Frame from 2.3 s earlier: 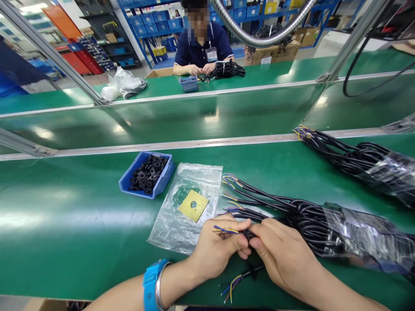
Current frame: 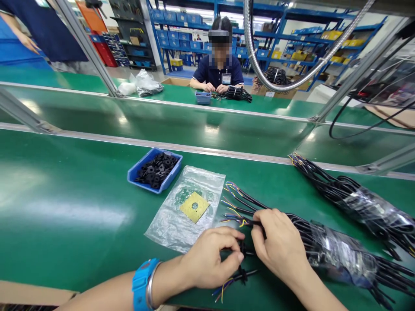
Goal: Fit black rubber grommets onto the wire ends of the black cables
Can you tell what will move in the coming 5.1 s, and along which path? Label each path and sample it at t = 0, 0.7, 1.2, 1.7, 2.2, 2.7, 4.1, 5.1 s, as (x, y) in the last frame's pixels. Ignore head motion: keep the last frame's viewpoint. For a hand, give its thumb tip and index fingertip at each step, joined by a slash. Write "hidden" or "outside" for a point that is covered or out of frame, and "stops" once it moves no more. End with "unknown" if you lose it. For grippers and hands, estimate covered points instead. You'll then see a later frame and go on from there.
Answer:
black rubber grommet: (243, 250) hidden hidden hidden hidden hidden hidden (251, 253)
black cable with colored wire ends: (250, 223) (233, 236) (232, 238) (233, 238) (233, 238) (235, 238) (251, 240) (239, 227)
black rubber grommet: hidden hidden hidden hidden (168, 165) (202, 208) (238, 234) (245, 228)
left hand: (240, 257)/(242, 262) (234, 241)/(231, 243) (169, 167)/(175, 167) (169, 169)/(174, 167) (165, 168)/(168, 166) (200, 211)/(197, 213) (237, 242)/(239, 224) (247, 239)/(240, 219)
right hand: (256, 223)/(253, 226) (240, 237)/(230, 237) (238, 240)/(229, 231) (240, 241)/(231, 236) (241, 242)/(231, 237) (241, 241)/(233, 235) (251, 237)/(244, 242) (259, 238)/(253, 233)

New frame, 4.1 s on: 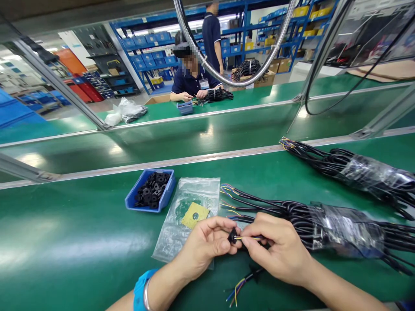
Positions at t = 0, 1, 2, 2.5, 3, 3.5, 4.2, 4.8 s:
black cable with colored wire ends: (248, 238) (238, 228) (244, 232) (241, 227) (245, 234) (243, 231) (241, 250) (241, 251)
black rubber grommet: (233, 236) (243, 228) (254, 230) (250, 226) (255, 231) (252, 230) (250, 250) hidden
left hand: (231, 245)/(234, 225) (246, 238)/(238, 219) (259, 239)/(255, 224) (252, 225)/(248, 220) (260, 241)/(254, 226) (259, 246)/(254, 221) (245, 259)/(252, 246) (243, 249)/(243, 247)
right hand: (247, 236)/(242, 242) (260, 234)/(253, 230) (260, 233)/(263, 246) (258, 228)/(253, 225) (261, 228)/(261, 240) (261, 228)/(262, 241) (258, 226)/(251, 230) (249, 223)/(247, 221)

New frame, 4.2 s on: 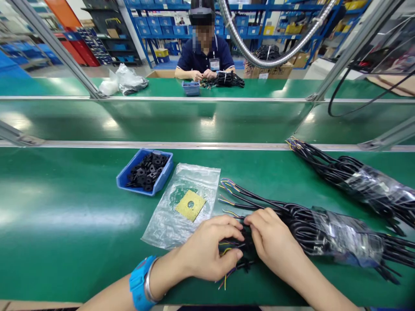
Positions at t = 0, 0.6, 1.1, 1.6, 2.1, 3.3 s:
black cable with colored wire ends: (245, 221) (242, 217) (235, 226) (235, 224) (236, 224) (240, 220)
black rubber grommet: hidden hidden hidden (154, 163) (193, 204) (230, 216)
left hand: (239, 255)/(248, 243) (238, 245)/(238, 242) (179, 179)/(183, 179) (155, 166)/(152, 161) (188, 204)/(195, 203) (233, 227)/(232, 210)
right hand: (255, 223)/(247, 226) (246, 219)/(244, 217) (237, 228)/(235, 229) (236, 226)/(233, 226) (236, 226)/(234, 225) (244, 221)/(237, 217)

